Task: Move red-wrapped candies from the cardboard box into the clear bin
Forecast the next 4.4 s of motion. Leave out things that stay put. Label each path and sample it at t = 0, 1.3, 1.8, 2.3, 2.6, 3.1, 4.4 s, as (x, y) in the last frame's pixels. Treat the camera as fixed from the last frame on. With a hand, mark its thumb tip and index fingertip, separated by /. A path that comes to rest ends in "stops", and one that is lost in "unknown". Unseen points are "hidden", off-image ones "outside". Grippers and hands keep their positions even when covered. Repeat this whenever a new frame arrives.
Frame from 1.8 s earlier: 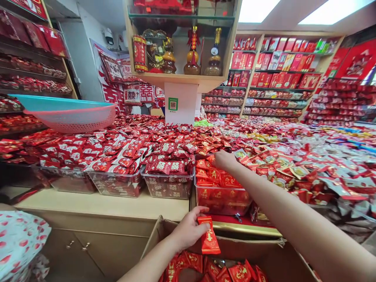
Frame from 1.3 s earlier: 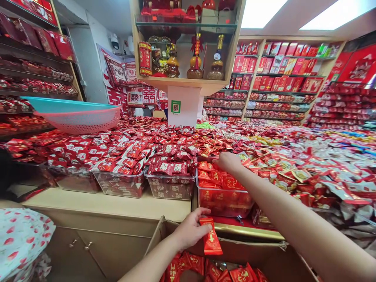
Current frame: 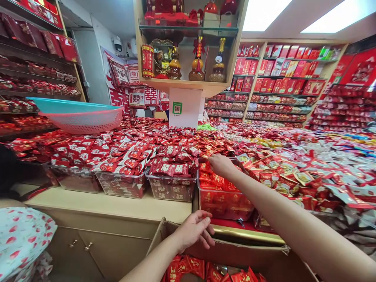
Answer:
red-wrapped candy: hidden hidden hidden (217, 281) (220, 277) (228, 243) (203, 158)

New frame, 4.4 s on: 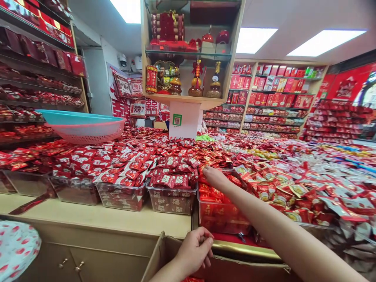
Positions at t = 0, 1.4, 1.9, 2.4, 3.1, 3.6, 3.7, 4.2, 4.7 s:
red-wrapped candy: hidden hidden hidden hidden (224, 248) (219, 242) (220, 244) (216, 243) (211, 242)
red-wrapped candy: hidden hidden hidden hidden (232, 256) (227, 252) (227, 255) (220, 258) (218, 175)
left hand: (213, 237)/(213, 241) (214, 238)/(216, 241) outside outside (224, 245)/(223, 249) (223, 242)/(220, 241) (223, 243)/(220, 244) (216, 236)/(214, 240) (211, 233)/(209, 238)
right hand: (205, 174)/(204, 176) (232, 177)/(232, 177) outside unknown

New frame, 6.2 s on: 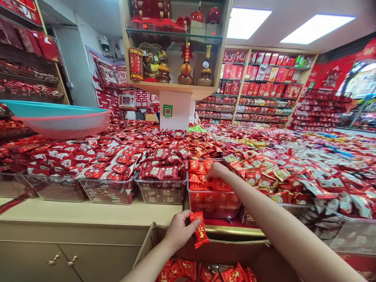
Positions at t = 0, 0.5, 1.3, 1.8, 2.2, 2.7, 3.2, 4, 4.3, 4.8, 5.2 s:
red-wrapped candy: (199, 229) (200, 230) (199, 229) (200, 229) (200, 229) (200, 229) (200, 229) (201, 229) (200, 228) (204, 224) (207, 222)
left hand: (200, 220)/(198, 224) (200, 220)/(198, 225) (200, 220)/(198, 225) (201, 220)/(200, 223) (201, 220)/(200, 224) (201, 219)/(199, 224) (201, 220)/(200, 223) (201, 220)/(200, 223) (201, 219)/(200, 224) (203, 222)/(204, 217) (209, 232)/(209, 224)

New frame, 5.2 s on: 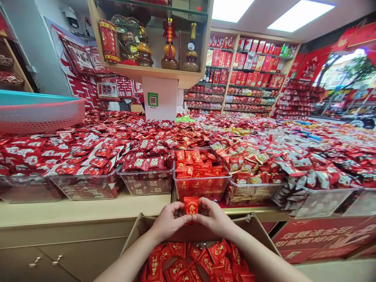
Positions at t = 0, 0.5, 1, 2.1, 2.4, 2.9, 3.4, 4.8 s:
red-wrapped candy: (191, 208) (209, 144) hidden hidden hidden hidden hidden hidden
left hand: (193, 217)/(194, 210) (189, 212)/(189, 211) stops
right hand: (192, 218)/(191, 209) (212, 150)/(213, 141) (212, 163)/(207, 162) (184, 163)/(186, 165) (182, 170)/(183, 163) (177, 170)/(183, 168) (180, 172)/(184, 166) (183, 173)/(182, 171)

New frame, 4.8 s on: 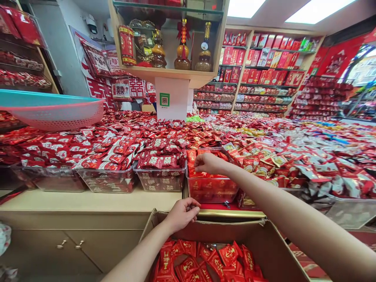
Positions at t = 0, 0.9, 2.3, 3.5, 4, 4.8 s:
right hand: (196, 171)/(195, 170) (203, 172)/(206, 174) (190, 151)/(193, 150) (199, 157)/(202, 152) (202, 153)/(205, 152) (194, 152)/(195, 154)

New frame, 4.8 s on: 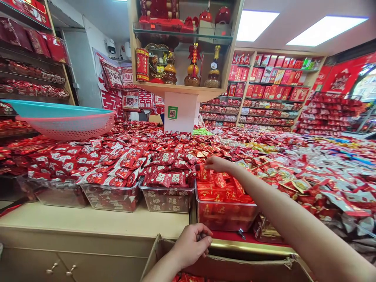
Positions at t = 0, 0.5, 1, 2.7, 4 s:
left hand: (211, 238)/(212, 238) (211, 239)/(212, 238) (211, 239)/(213, 238) (213, 229)/(211, 226) (215, 232)/(219, 238)

